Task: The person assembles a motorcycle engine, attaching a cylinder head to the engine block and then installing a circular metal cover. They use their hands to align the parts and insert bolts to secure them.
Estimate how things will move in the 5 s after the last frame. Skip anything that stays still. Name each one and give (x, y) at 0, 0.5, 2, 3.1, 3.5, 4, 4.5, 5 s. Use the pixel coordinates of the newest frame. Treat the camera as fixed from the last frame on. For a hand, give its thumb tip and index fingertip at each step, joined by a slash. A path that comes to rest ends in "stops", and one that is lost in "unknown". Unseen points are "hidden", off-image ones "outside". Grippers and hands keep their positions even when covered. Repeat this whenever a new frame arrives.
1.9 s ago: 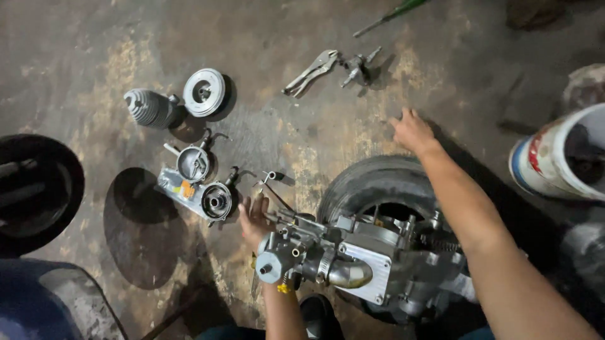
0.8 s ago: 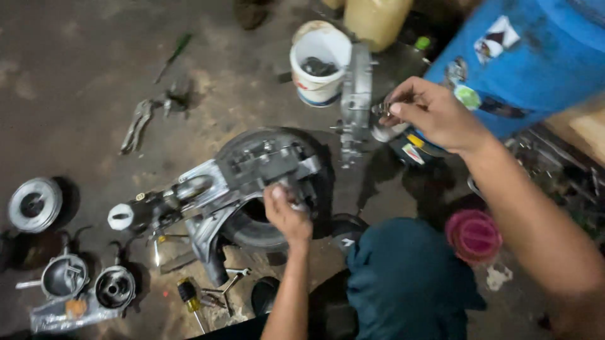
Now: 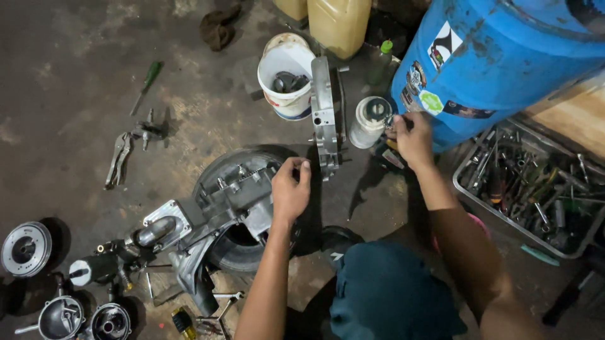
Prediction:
small metal gear: (389, 123) (376, 115) (382, 110) stops
left hand: (305, 164)/(307, 163) (303, 162)/(305, 161) (198, 231)/(193, 228) (203, 236)/(216, 232) (205, 233)/(211, 232) (206, 234)/(210, 234) (210, 233)/(214, 233) (212, 233)/(216, 233)
right hand: (391, 119)/(398, 119) (381, 108)/(386, 107) (217, 189)/(219, 175) (241, 198)/(245, 188) (257, 199)/(261, 202) (259, 199)/(256, 207) (256, 204)/(259, 214) (261, 203)/(259, 209)

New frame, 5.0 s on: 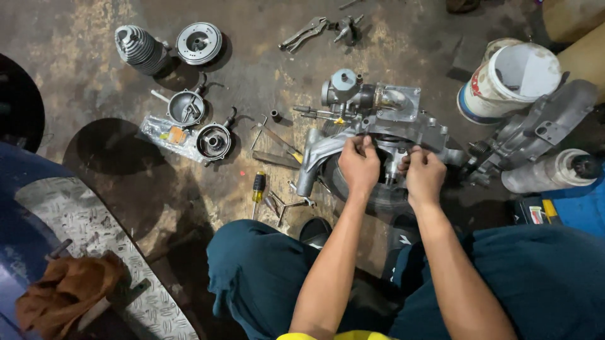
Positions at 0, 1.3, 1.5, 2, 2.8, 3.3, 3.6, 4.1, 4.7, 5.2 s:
round dark clutch hub: (214, 142) (214, 142) (214, 142) (214, 142) (215, 137) (217, 141) (211, 140) (190, 161) (203, 185) (214, 170)
round metal cover with lever: (215, 142) (215, 142) (215, 142) (215, 142) (215, 142) (215, 142) (215, 142) (215, 142) (221, 139) (208, 130)
left hand: (368, 139)/(365, 141) (301, 113)/(304, 116) (250, 85)/(266, 88) (151, 124)/(158, 129) (228, 140)/(208, 140) (227, 143)/(212, 144) (221, 140)/(206, 144) (195, 164)/(187, 173) (206, 185)/(199, 196) (224, 171)/(208, 180)
right hand: (417, 149)/(409, 153) (385, 135)/(368, 152) (338, 132)/(330, 148) (250, 134)/(254, 142) (242, 149)/(243, 151) (241, 156)/(242, 156) (243, 156)/(244, 156) (241, 148)/(240, 139) (243, 151)/(239, 146) (232, 147)/(227, 141)

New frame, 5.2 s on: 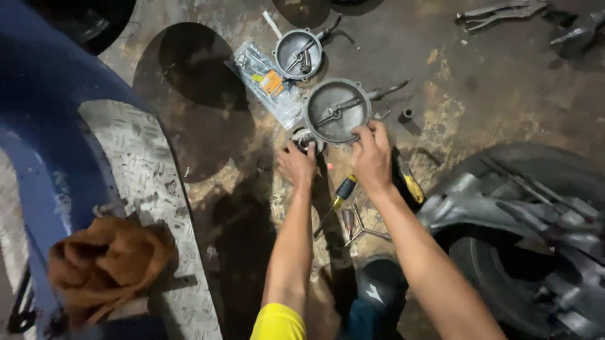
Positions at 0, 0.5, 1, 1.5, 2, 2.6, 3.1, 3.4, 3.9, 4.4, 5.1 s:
round dark clutch hub: (306, 143) (313, 146) (322, 151) stops
round metal cover with lever: (337, 111) (367, 176) (398, 229) (461, 288) outside (455, 250) (448, 247) (450, 247) (461, 251) (458, 247) (459, 246)
thin metal bolt: hidden hidden hidden hidden hidden (504, 225) (514, 211) (521, 210) (525, 216) (526, 216) (530, 216)
left hand: (315, 147)/(293, 147) (321, 149)/(348, 149) (379, 195)/(377, 190) (522, 298)/(468, 234) outside/(524, 276) (455, 231)/(459, 213) (430, 223)/(445, 203) (436, 224)/(442, 202) (451, 230)/(453, 206) (443, 229)/(450, 206) (443, 227)/(451, 206)
right hand: (355, 142)/(353, 134) (388, 226)/(393, 219) (389, 285)/(386, 283) outside/(470, 330) outside/(595, 339) (532, 223)/(506, 218) (523, 214)/(509, 208) (523, 215)/(516, 214) (532, 220)/(522, 219) (533, 221)/(526, 220) (538, 223)/(530, 223)

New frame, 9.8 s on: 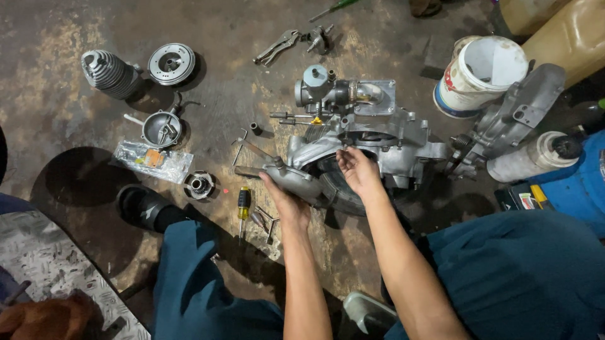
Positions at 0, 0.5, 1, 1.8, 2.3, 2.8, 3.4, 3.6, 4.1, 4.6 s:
round metal cover with lever: (293, 182) (294, 182) (316, 175) (319, 170) (318, 169) (318, 174) (316, 175) (317, 176) (318, 174) (311, 171)
left hand: (257, 171)/(288, 162) (260, 173)/(289, 164) (271, 153)/(300, 147) (281, 149)/(308, 140) (283, 152)/(306, 144) (282, 154)/(306, 146) (277, 156)/(306, 147) (280, 154)/(307, 146) (279, 154)/(306, 145) (273, 161)/(296, 150)

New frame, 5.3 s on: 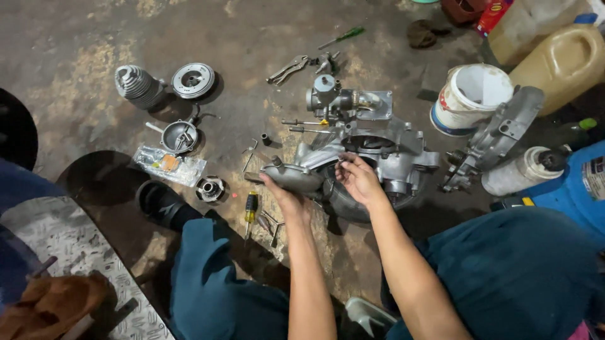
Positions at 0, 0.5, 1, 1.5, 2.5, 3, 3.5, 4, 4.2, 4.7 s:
round metal cover with lever: (293, 178) (289, 179) (288, 172) (261, 165) (259, 160) (268, 158) (306, 164) (315, 159) (301, 158) (301, 163)
thin metal bolt: (340, 164) (331, 177) (325, 166) (317, 166) (312, 166) (310, 166) hidden hidden hidden (346, 133)
left hand: (260, 174)/(277, 162) (257, 175)/(278, 163) (257, 170)/(276, 166) (238, 184)/(256, 173) (250, 180)/(261, 169) (250, 174)/(262, 164) (305, 193)/(292, 174) (308, 188)/(300, 172) (303, 188)/(290, 168) (300, 193)/(289, 176)
right hand: (344, 163)/(342, 154) (336, 164)/(331, 155) (333, 164)/(332, 157) (316, 170)/(318, 161) (285, 181)/(286, 180) (302, 174)/(308, 152) (301, 197)/(324, 155) (309, 189)/(333, 155) (322, 174)/(331, 150) (352, 134)/(348, 136)

